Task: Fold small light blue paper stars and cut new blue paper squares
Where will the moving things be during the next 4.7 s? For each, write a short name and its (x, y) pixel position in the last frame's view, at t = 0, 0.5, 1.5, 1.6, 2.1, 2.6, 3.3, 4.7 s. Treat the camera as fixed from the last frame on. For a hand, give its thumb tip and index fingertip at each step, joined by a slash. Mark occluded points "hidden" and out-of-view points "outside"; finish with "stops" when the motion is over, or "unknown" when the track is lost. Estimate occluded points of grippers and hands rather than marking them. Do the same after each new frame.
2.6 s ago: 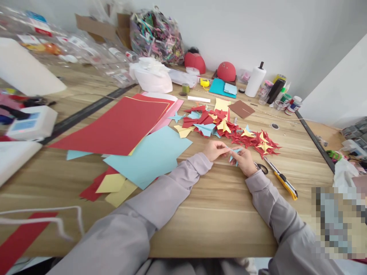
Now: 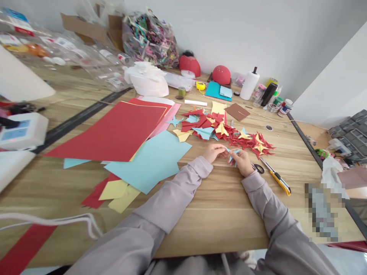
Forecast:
light blue paper star: (233, 154) (233, 153) (228, 150) (228, 151) (228, 149) (228, 150) (230, 151) (232, 146)
right hand: (229, 151)/(229, 153) (230, 151)/(229, 153) (229, 152)/(229, 156) (229, 153)/(230, 157) (231, 150)/(231, 156) (232, 151)/(231, 157) (232, 152)/(231, 160) (234, 148)/(233, 154)

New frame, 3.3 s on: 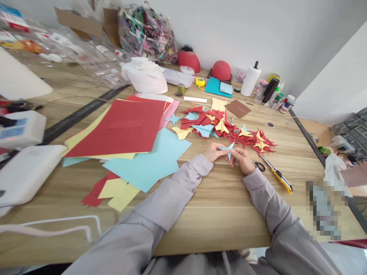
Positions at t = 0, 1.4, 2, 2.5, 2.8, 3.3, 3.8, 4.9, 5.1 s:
left hand: (232, 151)/(229, 154) (225, 143)/(225, 143) (232, 152)/(232, 147) (225, 143)/(223, 144) (229, 147)/(226, 148) (230, 151)/(229, 148) (229, 152)/(226, 149) (231, 154)/(228, 149) (231, 155)/(228, 149)
right hand: (232, 150)/(231, 158) (234, 145)/(233, 152) (226, 156)/(228, 153) (241, 145)/(242, 147) (237, 147)/(235, 144) (230, 151)/(230, 149) (229, 152)/(230, 150) (231, 154)/(227, 155) (231, 154)/(229, 151)

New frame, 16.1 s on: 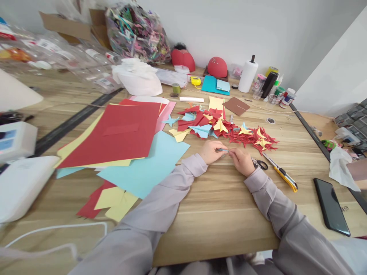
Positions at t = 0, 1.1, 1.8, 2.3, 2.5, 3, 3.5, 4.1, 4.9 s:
light blue paper star: (225, 150) (228, 145) (225, 148) (227, 153) (227, 154) (228, 146) (231, 148) (232, 147) (232, 145)
left hand: (229, 151)/(229, 152) (226, 146)/(226, 142) (229, 151)/(224, 146) (230, 152)/(227, 152) (231, 151)/(228, 152) (230, 150)/(230, 146) (231, 150)/(231, 145) (232, 151)/(229, 146) (232, 148)/(231, 148)
right hand: (231, 153)/(228, 153) (231, 152)/(231, 146) (229, 153)/(227, 150) (228, 155)/(226, 153) (229, 153)/(226, 157) (230, 151)/(229, 148) stops

